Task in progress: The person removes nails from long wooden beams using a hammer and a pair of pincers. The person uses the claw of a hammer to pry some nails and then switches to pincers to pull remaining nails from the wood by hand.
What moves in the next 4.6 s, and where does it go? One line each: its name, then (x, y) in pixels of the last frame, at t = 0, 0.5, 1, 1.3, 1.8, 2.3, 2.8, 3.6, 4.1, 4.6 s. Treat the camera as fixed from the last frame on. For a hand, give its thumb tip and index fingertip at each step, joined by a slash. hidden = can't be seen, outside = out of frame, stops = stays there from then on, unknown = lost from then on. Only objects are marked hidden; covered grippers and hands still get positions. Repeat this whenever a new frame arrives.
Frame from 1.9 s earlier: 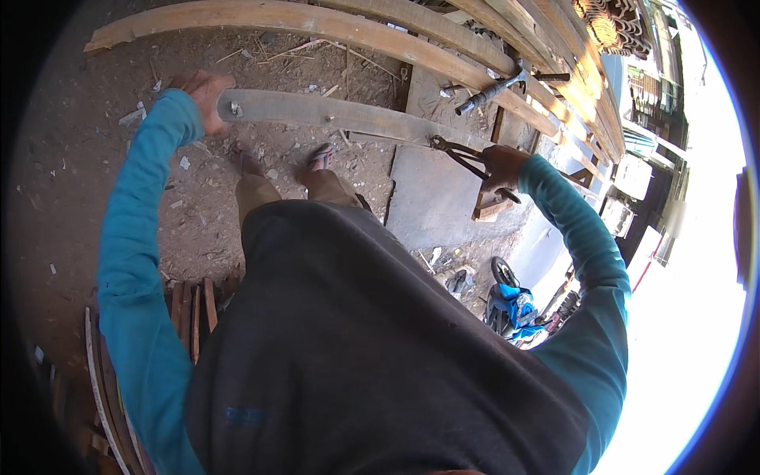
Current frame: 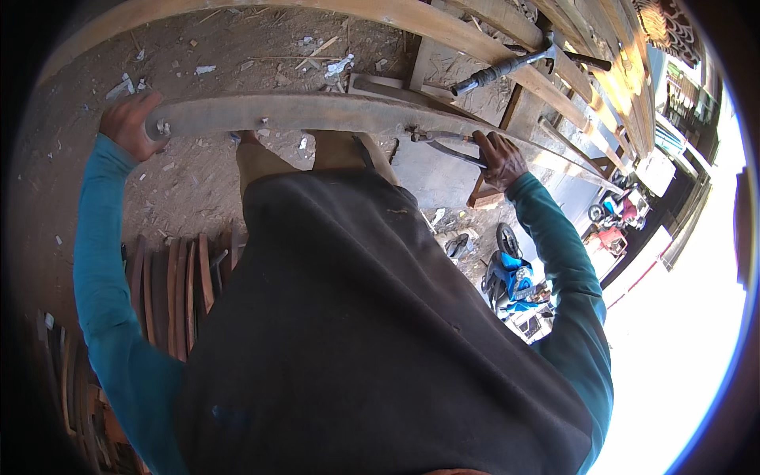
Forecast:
long grey wooden beam: (457, 128) (461, 132) (458, 140) (466, 141) (461, 136) (463, 136) (463, 140) (456, 140) (443, 135) (455, 128)
metal pincers: (451, 145) (447, 151) (440, 157) (443, 132) (406, 143) (423, 181) (449, 173) (447, 163) (449, 157) (459, 157)
left hand: (155, 138)/(155, 95) (155, 135)/(157, 88) (170, 125)/(172, 83) (174, 123)/(171, 83) (168, 121)/(168, 86) (170, 125)/(171, 82) (174, 121)/(172, 81) (175, 124)/(176, 87) (178, 128)/(176, 88) (170, 132)/(175, 89)
right hand: (484, 158)/(477, 138) (471, 168)/(469, 145) (453, 198)/(456, 192) (430, 165)/(433, 157) (406, 159)/(394, 152) (418, 222)/(412, 213) (460, 213)/(464, 194) (462, 203)/(469, 196) (463, 198)/(473, 169) (487, 180)/(483, 163)

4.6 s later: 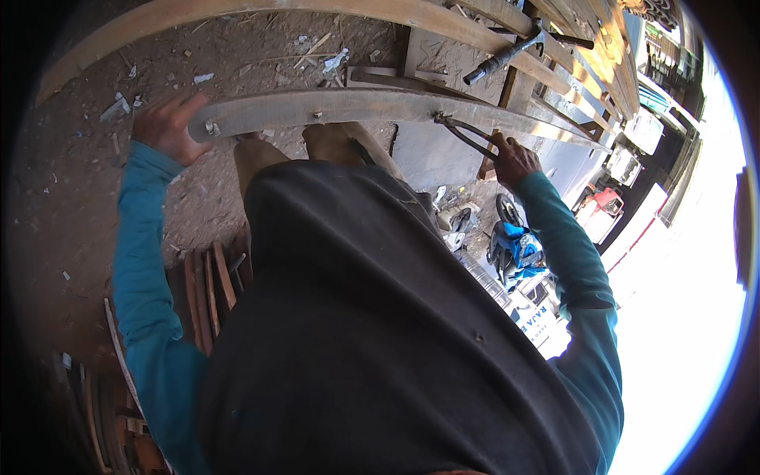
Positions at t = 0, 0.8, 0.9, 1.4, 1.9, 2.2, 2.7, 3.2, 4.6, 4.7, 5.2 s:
long grey wooden beam: (475, 114) (472, 111) (468, 111) (458, 110) (456, 110) (457, 111) (466, 112) (470, 113) (456, 111) (450, 112) (463, 113)
metal pincers: (473, 137) (449, 172) (442, 167) (444, 167) (456, 160) (432, 159) (419, 163) (396, 146) (385, 146) (382, 144) (375, 139)
left hand: (201, 140)/(203, 97) (186, 142)/(187, 100) (184, 144)/(187, 101) (178, 149)/(185, 103) (179, 148)/(184, 105) (181, 148)/(183, 111) (184, 147)/(187, 104) (181, 132)/(184, 86) (175, 154)/(181, 129) (166, 154)/(173, 127) (178, 146)/(190, 120)
right hand: (499, 154)/(494, 140) (461, 202)/(448, 189) (453, 198)/(435, 186) (463, 193)/(433, 183) (458, 180)/(445, 191) (422, 179)/(419, 188) (403, 178)/(400, 183) (372, 153)/(365, 153) (366, 149)/(352, 155) (363, 145)/(349, 150) (358, 143)/(344, 139)

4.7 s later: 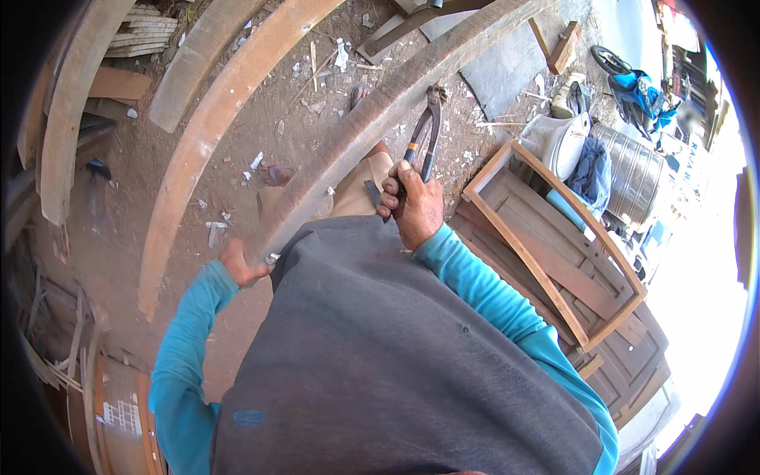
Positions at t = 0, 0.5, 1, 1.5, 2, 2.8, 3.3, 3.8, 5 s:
long grey wooden beam: (469, 38) (476, 40) (490, 54) (487, 11) (499, 20) (494, 27) outside stops
metal pincers: (420, 145) (413, 142) (467, 144) (426, 146) (442, 137) (478, 153) (449, 180) (455, 186) (458, 177)
left hand: (267, 271)/(257, 243) (265, 277)/(259, 248) (261, 332)/(231, 295) (242, 273)/(219, 249) (279, 247)/(263, 223) (325, 271)/(293, 246) unknown
right hand: (403, 163)/(396, 174) (399, 161)/(386, 164) (473, 177)/(453, 152) (430, 173)/(414, 153) (439, 158)/(430, 139) (479, 179)/(471, 155) (443, 205)/(434, 184) (452, 204)/(444, 188) (463, 200)/(450, 175)

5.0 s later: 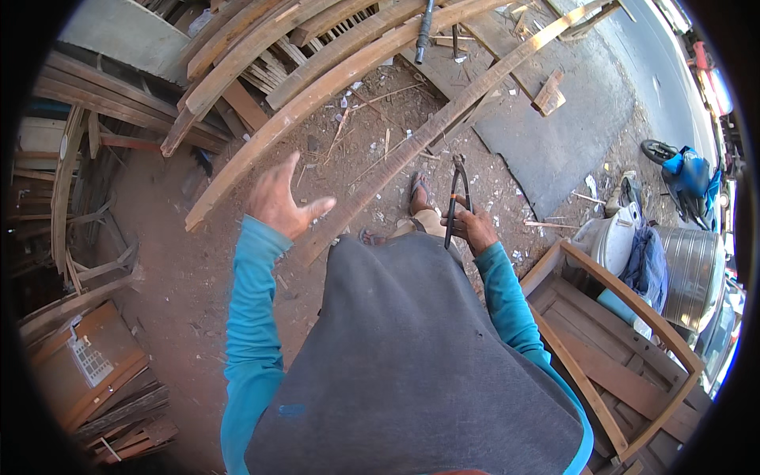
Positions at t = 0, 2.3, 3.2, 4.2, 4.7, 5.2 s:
metal pincers: (458, 196) (437, 171) (448, 175) (469, 181) (440, 185) (438, 180)
left hand: (329, 213)/(289, 159) (309, 267)/(302, 248) (310, 262)/(308, 244) (311, 263)/(307, 245) (311, 257)/(303, 241) (307, 258)/(301, 248)
right hand: (460, 213)/(455, 200) (423, 188)/(424, 197) (444, 199)/(442, 200) (485, 200)/(477, 185) (443, 203)/(433, 191) (445, 200)/(429, 184)

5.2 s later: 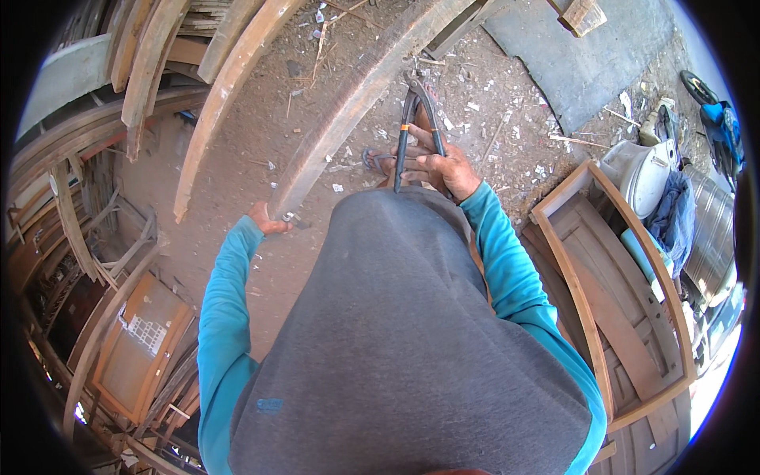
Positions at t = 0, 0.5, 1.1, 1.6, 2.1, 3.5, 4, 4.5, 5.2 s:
long grey wooden beam: (433, 17) (429, 16) (429, 9) (426, 9) (430, 14) (404, 5) outside (408, 7) (419, 1)
metal pincers: (417, 127) (418, 125) (423, 123) (465, 94) (427, 140) outside outside stops
claw hammer with wrapped handle: hidden hidden hidden hidden hidden outside outside outside (299, 166)
left hand: (289, 229)/(284, 213) (289, 228)/(283, 212) (297, 224)/(270, 191) (293, 227)/(271, 195) (291, 222)/(270, 192) (288, 213)/(276, 182) (286, 215)/(270, 185) (285, 213)/(278, 187) (284, 196)/(279, 173)
right hand: (425, 160)/(408, 129) (422, 156)/(406, 131) (423, 143)/(408, 145) (480, 114)/(482, 106) (439, 167)/(424, 153) outside outside outside (282, 208)/(265, 204)

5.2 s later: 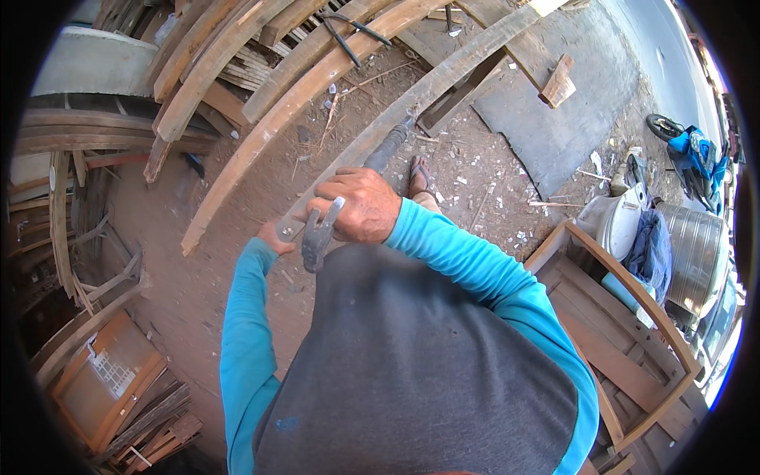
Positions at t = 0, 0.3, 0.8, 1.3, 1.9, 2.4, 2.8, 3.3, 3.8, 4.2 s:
long grey wooden beam: (437, 81) (446, 75) (479, 56) (463, 61) (446, 68) (446, 68) (427, 77) (424, 66) (423, 52) (413, 57)
claw hammer with wrapped handle: (362, 178) (379, 171) (393, 169) (394, 164) (390, 164) (412, 181) (430, 178) (464, 168) (486, 125) (465, 56)
left hand: (294, 243)/(291, 222) (290, 247)/(286, 226) (294, 239)/(283, 212) (287, 231)/(275, 209) (380, 170)/(380, 152) (354, 193)/(327, 150) (319, 205)/(305, 177) (317, 210)/(307, 187) (312, 223)/(301, 195) (312, 224)/(299, 194)
right hand: (326, 223)/(317, 212) (328, 208)/(337, 197) (344, 223)/(350, 214) (349, 217)/(350, 193) (380, 214)/(378, 184) (413, 200)/(423, 178) (432, 196)/(438, 181) (474, 193)/(477, 180) (515, 135)/(523, 134) (483, 39)/(485, 31)

